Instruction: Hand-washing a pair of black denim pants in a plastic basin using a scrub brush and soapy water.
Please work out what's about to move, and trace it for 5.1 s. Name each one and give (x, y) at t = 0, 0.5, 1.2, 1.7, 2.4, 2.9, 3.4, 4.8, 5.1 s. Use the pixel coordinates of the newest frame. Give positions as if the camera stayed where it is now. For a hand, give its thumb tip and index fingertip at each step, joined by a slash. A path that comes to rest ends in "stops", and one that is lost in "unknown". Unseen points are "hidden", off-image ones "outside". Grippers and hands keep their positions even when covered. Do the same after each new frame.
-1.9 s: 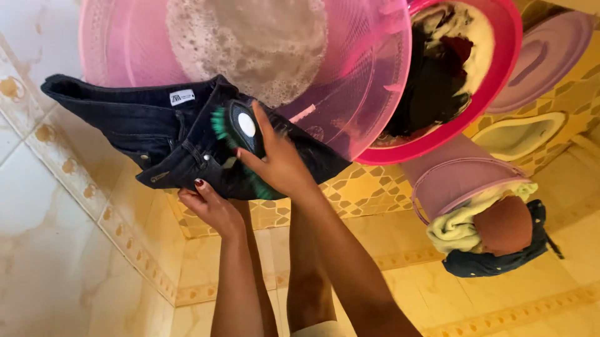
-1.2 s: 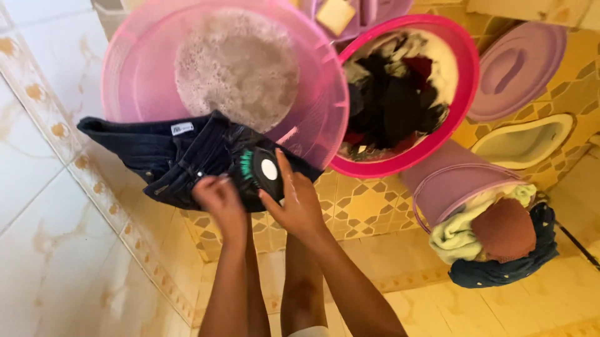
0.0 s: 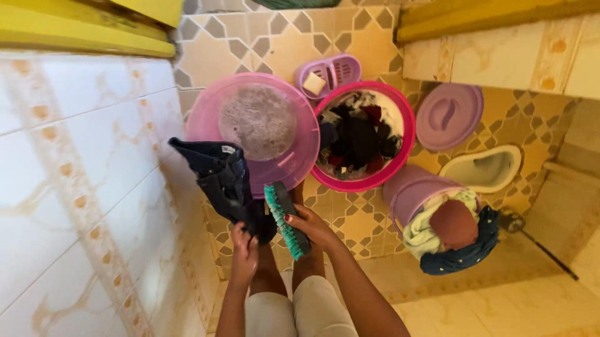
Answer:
dark denim shorts: (227, 185) (196, 247) outside outside outside outside outside (255, 143) (244, 145)
black scrub brush with green bristles: (286, 220) (236, 269) outside outside hidden hidden hidden (303, 139) (298, 160)
left hand: (254, 237)/(249, 228) (212, 325)/(203, 306) outside outside outside outside outside (230, 184)/(227, 182) (232, 193)/(230, 192)
right hand: (286, 218)/(282, 208) (244, 277)/(231, 249) outside/(293, 319) outside unknown

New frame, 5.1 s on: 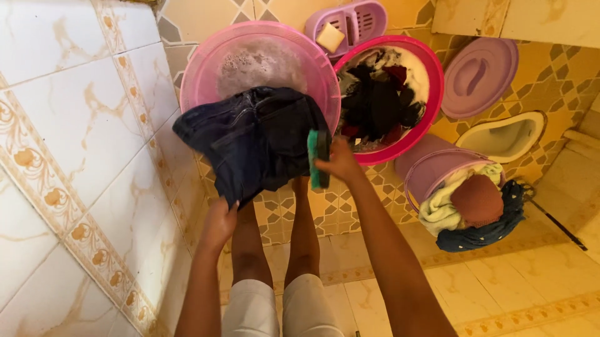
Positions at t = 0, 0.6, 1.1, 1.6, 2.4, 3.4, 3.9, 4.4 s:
dark denim shorts: (253, 140) (263, 146) (268, 137) (267, 139) (260, 138) (267, 140) (263, 140) (259, 141)
black scrub brush with green bristles: (319, 158) (306, 162) (322, 170) (326, 180) (316, 172) (334, 172) (294, 158) (277, 63)
left hand: (237, 201)/(234, 199) (232, 188)/(229, 176) (246, 190)/(241, 184) (208, 149)/(201, 135) (204, 152)/(191, 145) (187, 145)/(186, 149) (191, 142)/(191, 138) (183, 140)/(186, 139)
right hand: (316, 162)/(321, 145) (306, 169)/(315, 158) (322, 175)/(325, 170) (323, 184)/(328, 178) (315, 181)/(320, 168) (331, 180)/(342, 172) (290, 167)/(302, 146) (273, 77)/(290, 60)

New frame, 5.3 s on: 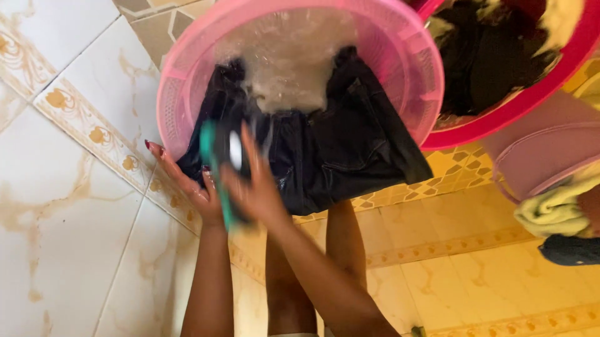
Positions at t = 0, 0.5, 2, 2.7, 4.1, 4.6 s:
dark denim shorts: (309, 154) (303, 165) (286, 171) (291, 158) (291, 163) (289, 153)
black scrub brush with green bristles: (228, 170) (231, 175) (273, 101) (309, 73) (219, 155) (251, 184)
left hand: (213, 167)/(173, 149) (201, 174)/(163, 158) (205, 175)/(169, 164) (285, 209)/(277, 194) (184, 173)/(147, 157) (183, 168)/(143, 156)
right hand: (220, 175)/(242, 130) (231, 144)/(249, 112) (261, 108)/(281, 78) (299, 90)/(333, 42) (223, 132)/(238, 96) (241, 184)/(244, 144)

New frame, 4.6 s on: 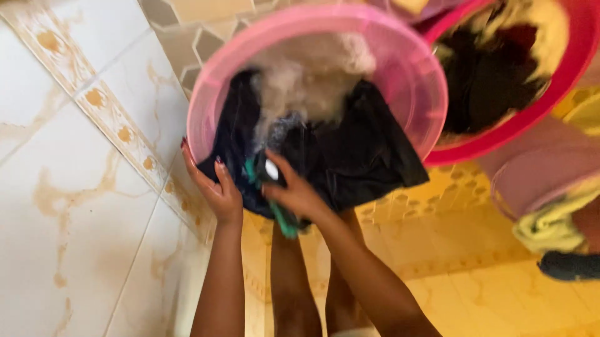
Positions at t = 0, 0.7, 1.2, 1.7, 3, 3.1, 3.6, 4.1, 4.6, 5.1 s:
dark denim shorts: (314, 154) (317, 161) (315, 155) (308, 158) (288, 180) (303, 154) (309, 166) (302, 168) stops
black scrub brush with green bristles: (272, 187) (244, 128) (280, 182) (292, 201) (323, 211) (304, 213) (256, 223) (239, 166) (229, 146) (264, 175)
left hand: (218, 164)/(185, 150) (214, 168)/(184, 150) (217, 165)/(183, 154) (223, 160)/(194, 147) (242, 319)/(243, 319) (239, 297)/(231, 294) (235, 197)/(224, 178) (196, 187)/(166, 159) (206, 179)/(163, 161) (211, 169)/(168, 155)
right hand: (263, 187)/(267, 150) (242, 117)/(257, 91) (274, 169)/(283, 135) (285, 200)/(291, 161) (312, 217)/(315, 174) (295, 220)/(300, 177) (251, 236)/(264, 193) (227, 163)/(248, 128) (226, 133)/(247, 104) (257, 166)/(269, 134)

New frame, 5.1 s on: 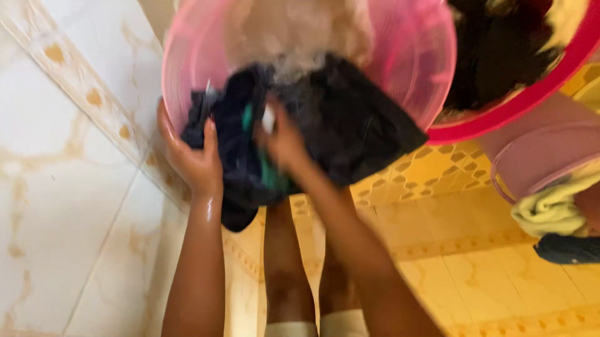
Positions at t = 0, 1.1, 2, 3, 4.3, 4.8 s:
dark denim shorts: (305, 126) (308, 132) (296, 135) (286, 133) (234, 84) (242, 99)
black scrub brush with green bristles: (265, 139) (238, 137) (336, 44) (376, 150) (332, 162) (327, 12)
left hand: (209, 124)/(163, 105) (209, 143)/(168, 132) (222, 132)/(175, 123) (258, 126)/(231, 112) (283, 131)/(282, 106) (273, 160)/(260, 139)
right hand: (258, 128)/(270, 94) (232, 133)/(243, 91) (326, 50)/(349, 14) (367, 165)/(389, 129) (325, 176)/(340, 157) (319, 33)/(346, 10)

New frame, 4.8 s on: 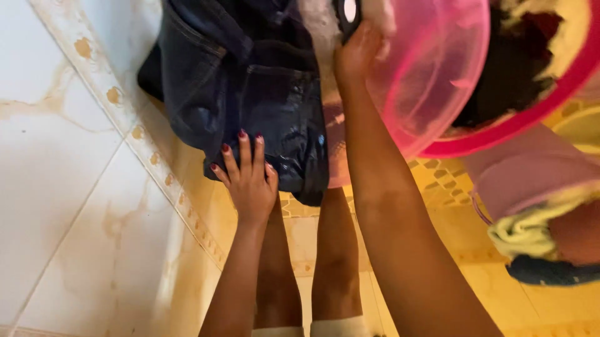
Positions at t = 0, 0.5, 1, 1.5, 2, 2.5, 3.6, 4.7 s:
dark denim shorts: (244, 94) (248, 82) (245, 89) (234, 80) (236, 64) (242, 82) (228, 69) (256, 76)
black scrub brush with green bristles: (348, 16) (283, 257) (348, 88) (313, 108) (249, 133) (375, 33) (272, 106) (384, 58)
left hand: (266, 163)/(256, 139) (239, 148)/(203, 140) (227, 146)/(184, 132) (222, 145)/(177, 134) (208, 152)/(205, 139) (187, 156)/(190, 135) (221, 177)/(227, 175) (269, 183)/(259, 181)
right hand: (335, 37)/(368, 19) (278, 259)/(291, 200) (321, 99)/(347, 92) (290, 113)/(326, 95) (256, 119)/(295, 95) (356, 42)/(401, 21) (256, 114)/(295, 90) (364, 54)/(403, 16)

